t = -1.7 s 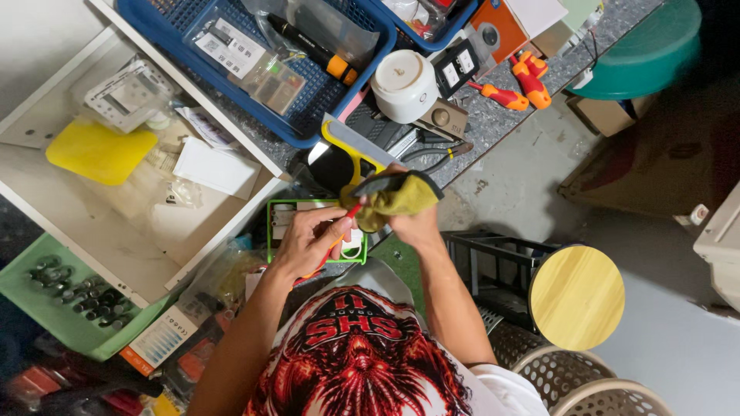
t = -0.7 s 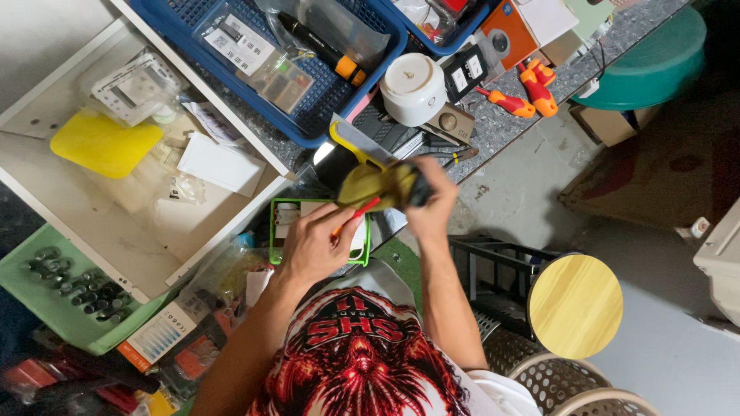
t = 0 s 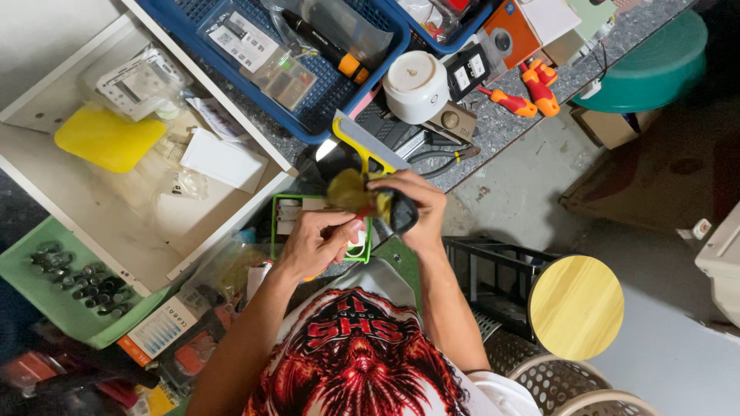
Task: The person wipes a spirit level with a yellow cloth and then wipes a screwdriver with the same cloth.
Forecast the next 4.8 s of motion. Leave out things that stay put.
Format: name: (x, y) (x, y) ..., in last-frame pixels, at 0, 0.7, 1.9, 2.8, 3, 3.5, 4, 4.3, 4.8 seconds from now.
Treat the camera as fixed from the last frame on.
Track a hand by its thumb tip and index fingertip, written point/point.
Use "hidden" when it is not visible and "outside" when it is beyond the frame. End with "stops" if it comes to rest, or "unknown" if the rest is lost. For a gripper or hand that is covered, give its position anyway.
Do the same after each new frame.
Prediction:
red and orange screwdriver: (347, 226) (343, 227) (335, 222) (322, 222) (323, 224) (344, 208) (349, 226) (351, 217) (354, 222)
yellow and grey cloth: (372, 200) (389, 186) (395, 188) (368, 201) (394, 181) (372, 198) (366, 193) (361, 197) (359, 196)
left hand: (355, 229)/(361, 235) (351, 227)/(352, 220) (346, 217)/(342, 207) (333, 220)/(329, 211) (335, 217)/(331, 209) (343, 207)/(340, 205) (356, 229)/(354, 210) (355, 228)/(352, 201) (350, 227)/(355, 206)
right hand: (385, 197)/(382, 179) (400, 173)/(398, 160) (399, 199)/(399, 182) (389, 187)/(379, 175) (418, 167)/(414, 161) (409, 226)/(370, 191) (373, 198)/(392, 181) (371, 207)/(385, 189) (372, 208)/(383, 200)

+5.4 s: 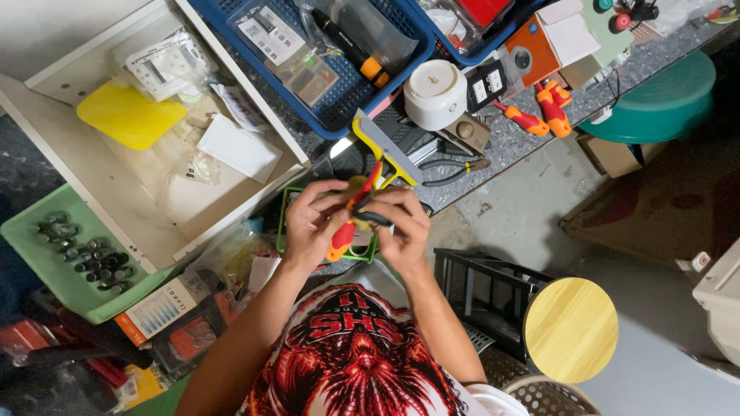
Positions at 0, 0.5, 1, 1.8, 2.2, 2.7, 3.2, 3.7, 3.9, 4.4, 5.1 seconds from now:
red and orange screwdriver: (353, 214) (346, 212) (346, 226) (350, 219) (343, 210) (354, 208) (328, 188) (329, 184) (314, 178) (330, 174) (332, 179)
yellow and grey cloth: (370, 208) (364, 205) (362, 200) (368, 195) (386, 192) (381, 203) (346, 215) (341, 216) (351, 210) (351, 200) (351, 195)
left hand: (349, 213)/(345, 190) (345, 228)/(351, 197) (349, 223)/(344, 202) (358, 225)/(354, 206) (350, 220)/(347, 194) (355, 225)/(353, 193) (328, 198)/(320, 167) (326, 192)/(327, 169) (308, 178)/(305, 154) (323, 180)/(325, 156) (324, 183)/(328, 163)
right hand: (376, 218)/(368, 204) (374, 212)/(367, 202) (359, 216)/(366, 188) (375, 195)/(379, 190) (409, 181)/(404, 179) (369, 199)/(372, 195) (345, 233)/(339, 196) (352, 237)/(336, 193) (365, 248)/(339, 216) (362, 212)/(350, 184) (354, 210)/(345, 186)

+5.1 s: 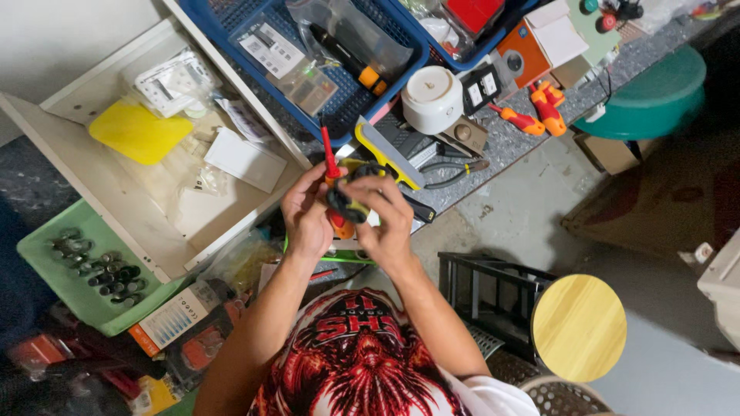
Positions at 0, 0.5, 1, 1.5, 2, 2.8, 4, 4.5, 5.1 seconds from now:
red and orange screwdriver: (333, 180) (347, 201) (350, 212) (352, 208) (349, 209) (353, 197) (343, 193) (336, 182) (344, 176)
yellow and grey cloth: (353, 195) (360, 202) (373, 204) (373, 216) (370, 221) (369, 208) (381, 202) (349, 212) (360, 209)
left hand: (325, 185)/(329, 165) (338, 203)/(339, 182) (355, 223)/(350, 197) (350, 214)/(351, 195) (344, 213)/(341, 194) (357, 228)/(351, 188) (337, 215)/(332, 178) (333, 188)/(329, 172) (354, 183)/(347, 159)
right hand: (356, 210)/(346, 186) (362, 207)/(362, 193) (374, 209)/(373, 196) (381, 226)/(367, 211) (374, 226)/(366, 215) (370, 208)/(362, 193) (380, 211)/(375, 187) (356, 221)/(348, 190) (364, 218)/(364, 194)

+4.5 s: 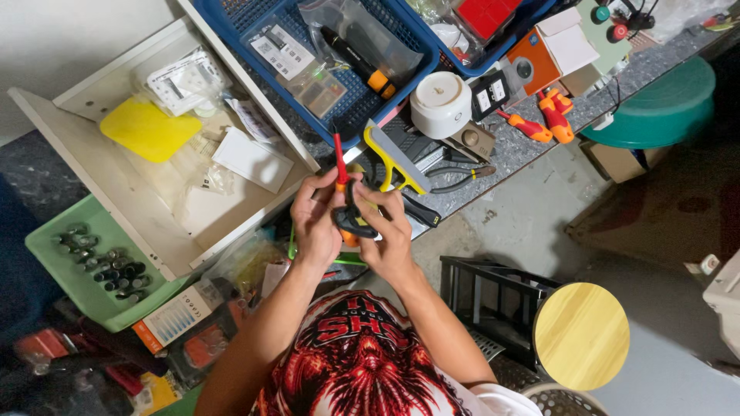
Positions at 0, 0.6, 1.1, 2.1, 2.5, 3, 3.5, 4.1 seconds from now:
red and orange screwdriver: (342, 185) (351, 179) (362, 188) (345, 211) (336, 196) (308, 202) (316, 203) (316, 206)
yellow and grey cloth: (355, 215) (366, 213) (390, 214) (364, 222) (348, 228) (361, 247) (350, 252) (357, 240)
left hand: (340, 191)/(336, 174) (361, 186)/(355, 161) (365, 186)/(363, 164) (340, 194)/(343, 181) (329, 190)/(333, 177) (284, 190)/(284, 173) (290, 187)/(294, 176) (291, 189)/(301, 176)
right hand: (362, 224)/(354, 193) (369, 221)/(370, 197) (393, 228)/(394, 205) (367, 270)/(354, 241) (352, 252)/(337, 228) (364, 260)/(360, 235) (359, 231)/(361, 219) (362, 237)/(358, 216)

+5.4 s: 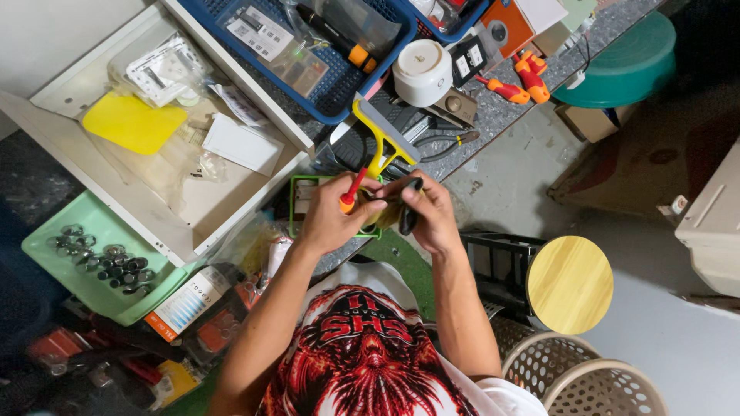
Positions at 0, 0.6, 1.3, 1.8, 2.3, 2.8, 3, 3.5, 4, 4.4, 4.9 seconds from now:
red and orange screwdriver: (348, 199) (337, 199) (317, 189) (306, 179) (311, 182) (305, 182) (311, 191) (313, 186) (319, 191) (336, 198) (329, 200)
yellow and grey cloth: (395, 208) (389, 201) (352, 204) (352, 214) (355, 197) (353, 197) (361, 204) (342, 197) (342, 191) (350, 177) (344, 177)
left hand: (383, 204)/(375, 188) (372, 199)/(364, 180) (348, 176)/(343, 172) (299, 152)/(312, 137) (295, 159)/(306, 145) (290, 162)/(303, 145) (297, 167)/(306, 153) (305, 167)/(318, 156) (306, 169)/(333, 162) (323, 174)/(328, 169) (312, 169)/(319, 164)
right hand: (406, 192)/(398, 191) (406, 198)/(393, 184) (359, 219)/(365, 177) (369, 229)/(360, 214) (355, 208)/(358, 194) (354, 220)/(354, 211) (356, 212)/(358, 204) (345, 215)/(342, 208) (345, 216)/(349, 210) (345, 195)/(353, 185) (339, 198)/(345, 188)

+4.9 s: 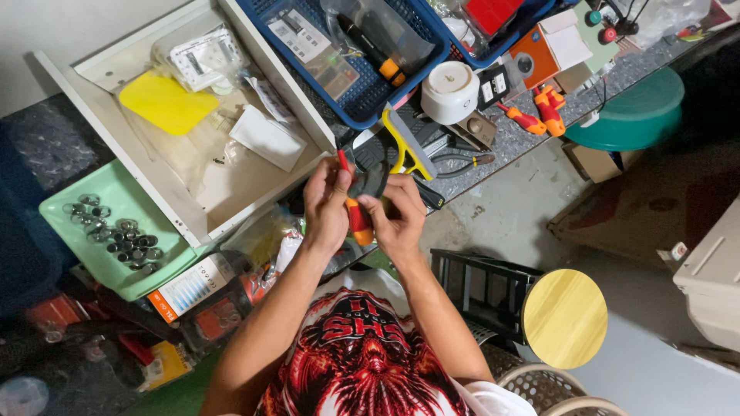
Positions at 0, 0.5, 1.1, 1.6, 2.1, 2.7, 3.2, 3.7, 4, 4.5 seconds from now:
red and orange screwdriver: (351, 202) (347, 201) (340, 183) (347, 185) (357, 195) (342, 189) (346, 201) (343, 201) (340, 193) (342, 205)
yellow and grey cloth: (369, 181) (366, 183) (375, 215) (368, 228) (377, 228) (365, 215) (365, 204) (364, 196) (367, 218) (359, 200)
left hand: (341, 170)/(346, 166) (341, 170)/(345, 167) (329, 161)/(324, 160) (338, 165)/(336, 160) (348, 175)/(348, 167) (333, 173)/(336, 167) (344, 178)/(351, 165) (345, 178)/(352, 159) (337, 172)/(340, 153) (342, 176)/(334, 168)
right hand: (362, 202)/(369, 192) (361, 204)/(368, 197) (372, 230)/(372, 219) (378, 203)/(376, 204) (370, 190)/(374, 192) (345, 208)/(361, 199) (355, 208)/(364, 195) (359, 206)/(366, 197) (359, 221)/(372, 217) (352, 208)/(364, 195)

